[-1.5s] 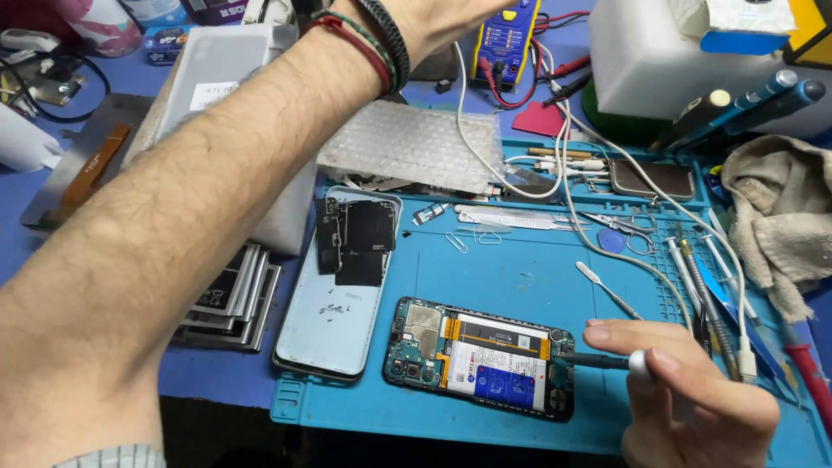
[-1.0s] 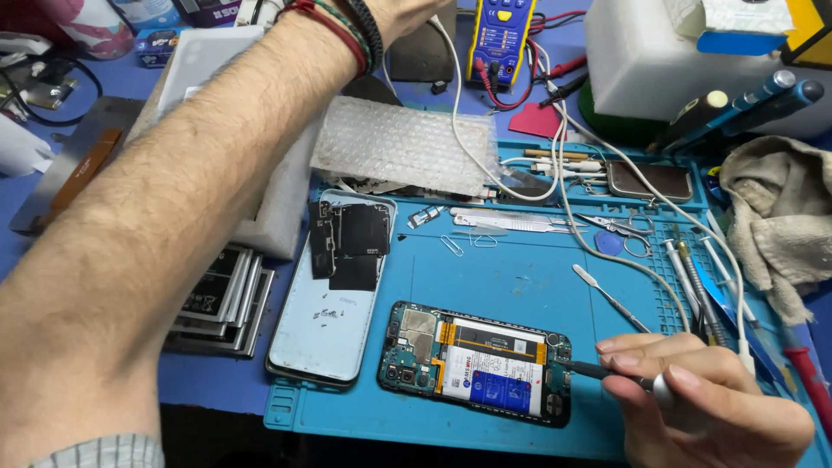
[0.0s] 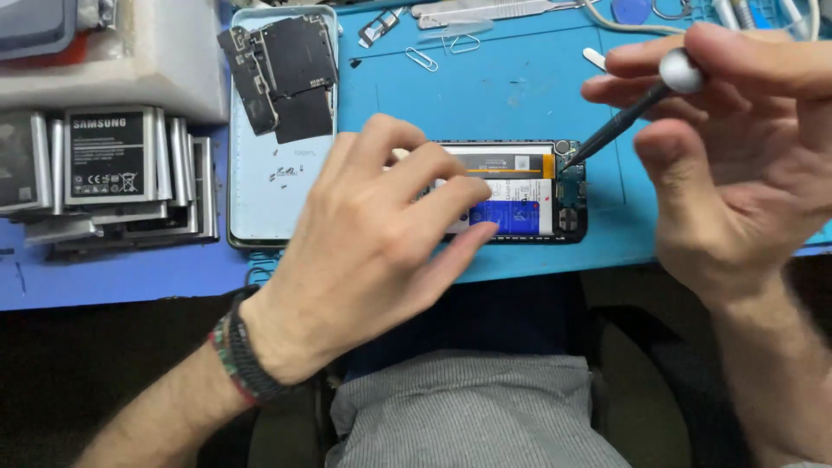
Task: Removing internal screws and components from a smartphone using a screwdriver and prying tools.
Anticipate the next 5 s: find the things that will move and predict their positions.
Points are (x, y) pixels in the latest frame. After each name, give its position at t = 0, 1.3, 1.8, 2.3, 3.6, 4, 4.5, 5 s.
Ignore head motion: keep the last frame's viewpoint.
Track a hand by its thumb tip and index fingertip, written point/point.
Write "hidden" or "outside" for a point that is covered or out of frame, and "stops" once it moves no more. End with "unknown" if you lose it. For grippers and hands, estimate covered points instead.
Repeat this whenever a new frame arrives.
precision screwdriver with silver cap: (624, 120) (664, 127) (697, 152) (730, 178) (652, 174) stops
flat metal prying tool: (597, 60) (597, 60) (597, 60) (597, 60) (767, 108) (655, 85) (654, 82) (626, 105)
opened smartphone with exposed battery: (484, 191) (484, 191) (484, 191) (484, 191) (458, 195) stops
left hand: (490, 216)/(472, 195) (552, 144)/(525, 157) (267, 131)/(237, 153) (398, 228)/(369, 170) (556, 259)/(527, 115) (553, 259)/(518, 127) (566, 245)/(519, 127) (563, 252)/(518, 127)
right hand: (638, 130)/(703, 49) (738, 100)/(682, 95) unknown

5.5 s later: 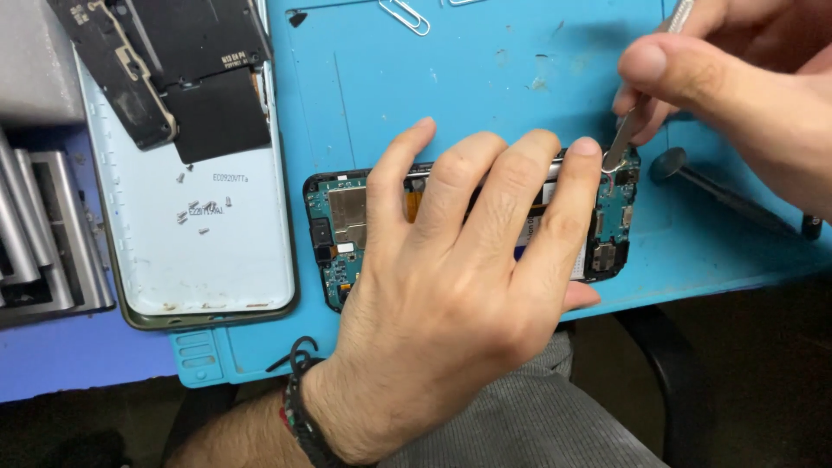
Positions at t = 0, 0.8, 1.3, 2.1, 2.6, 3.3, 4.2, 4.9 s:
flat metal prying tool: (667, 42) (767, 96) (765, 106) (638, 34) (767, 99) (721, 72) (613, 43) (588, 43)
left hand: (608, 274)/(580, 153) (591, 297)/(571, 151) (588, 298)/(571, 151) (591, 294)/(576, 154) (587, 300)/(571, 153) (589, 299)/(568, 156) (593, 296)/(593, 160) (597, 297)/(609, 183)
right hand: (624, 53)/(641, 99) (691, 88)/(664, 124) (684, 101)/(722, 82) (586, 58)/(620, 100) (690, 91)/(656, 125) (620, 96)/(679, 77) (568, 74)/(558, 47) (541, 94)/(544, 71)

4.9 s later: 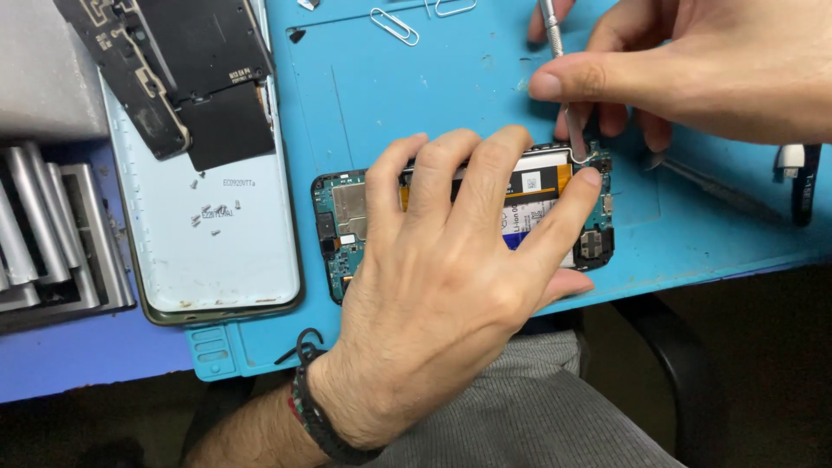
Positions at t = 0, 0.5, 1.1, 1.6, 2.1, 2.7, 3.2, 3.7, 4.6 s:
flat metal prying tool: (554, 36) (572, 31) (559, 32) (584, 26) (554, 33) stops
right hand: (522, 89)/(526, 67) (541, 82)/(549, 93) (534, 88)/(542, 72) (552, 77)/(557, 89) (534, 95)/(540, 68) (535, 98)/(543, 67) (537, 93)/(546, 72) (527, 100)/(551, 70) (534, 95)/(553, 67)

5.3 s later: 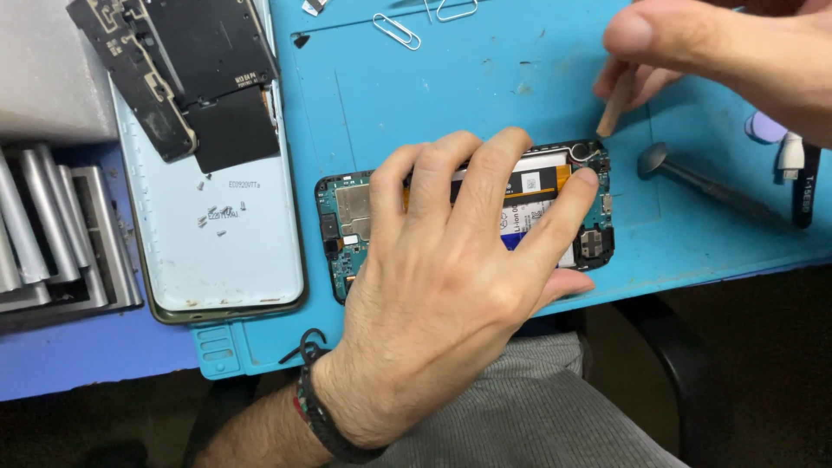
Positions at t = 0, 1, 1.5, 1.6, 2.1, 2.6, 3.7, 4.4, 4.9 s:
flat metal prying tool: (632, 72) (712, 105) (656, 37) (652, 34) (618, 31) (643, 30) (671, 44) (627, 36) (623, 36)
left hand: (589, 285)/(581, 173) (587, 279)/(567, 199) (595, 270)/(581, 201) (598, 261)/(583, 197) (598, 268)/(582, 197) (592, 277)/(579, 198) (590, 281)/(584, 201) (590, 278)/(585, 197) (590, 276)/(579, 194)
right hand: (608, 44)/(605, 73) (609, 101)/(626, 119) (600, 71)/(631, 85) (605, 72)/(625, 78) (588, 76)/(605, 93) (595, 63)/(622, 99) (614, 75)/(647, 42) (586, 73)/(598, 33) (571, 76)/(602, 83)

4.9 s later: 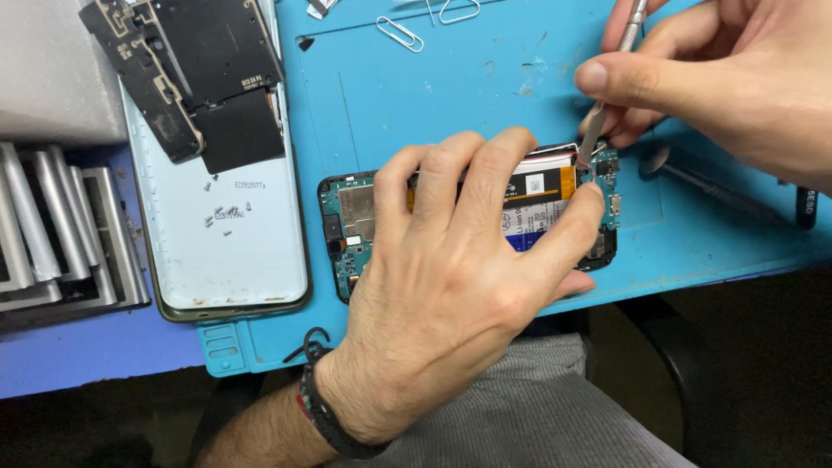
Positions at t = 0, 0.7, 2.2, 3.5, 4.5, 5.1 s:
flat metal prying tool: (628, 36) (624, 38) (730, 71) (657, 51) (644, 48) (629, 45)
left hand: (595, 275)/(584, 192) (592, 281)/(595, 176) (591, 255)/(596, 204) (599, 261)/(591, 194) (594, 268)/(588, 196) (597, 268)/(584, 193)
right hand: (576, 76)/(607, 83) (569, 79)/(597, 103) (652, 86)/(704, 81) (601, 87)/(647, 50) (589, 92)/(620, 54) (574, 88)/(606, 97)

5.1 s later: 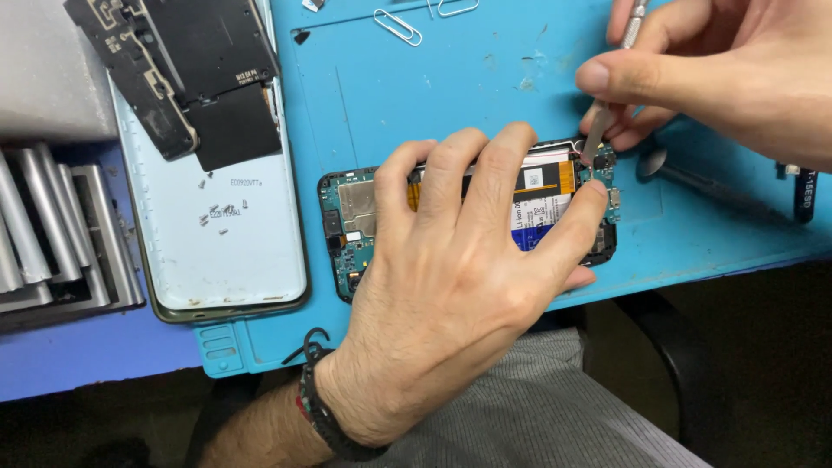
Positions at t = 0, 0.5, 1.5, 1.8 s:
flat metal prying tool: (629, 35) (663, 47) (597, 47) (597, 48)
right hand: (574, 79)/(606, 89) (600, 87)/(647, 55) (566, 100)/(566, 58) (556, 99)/(571, 73)

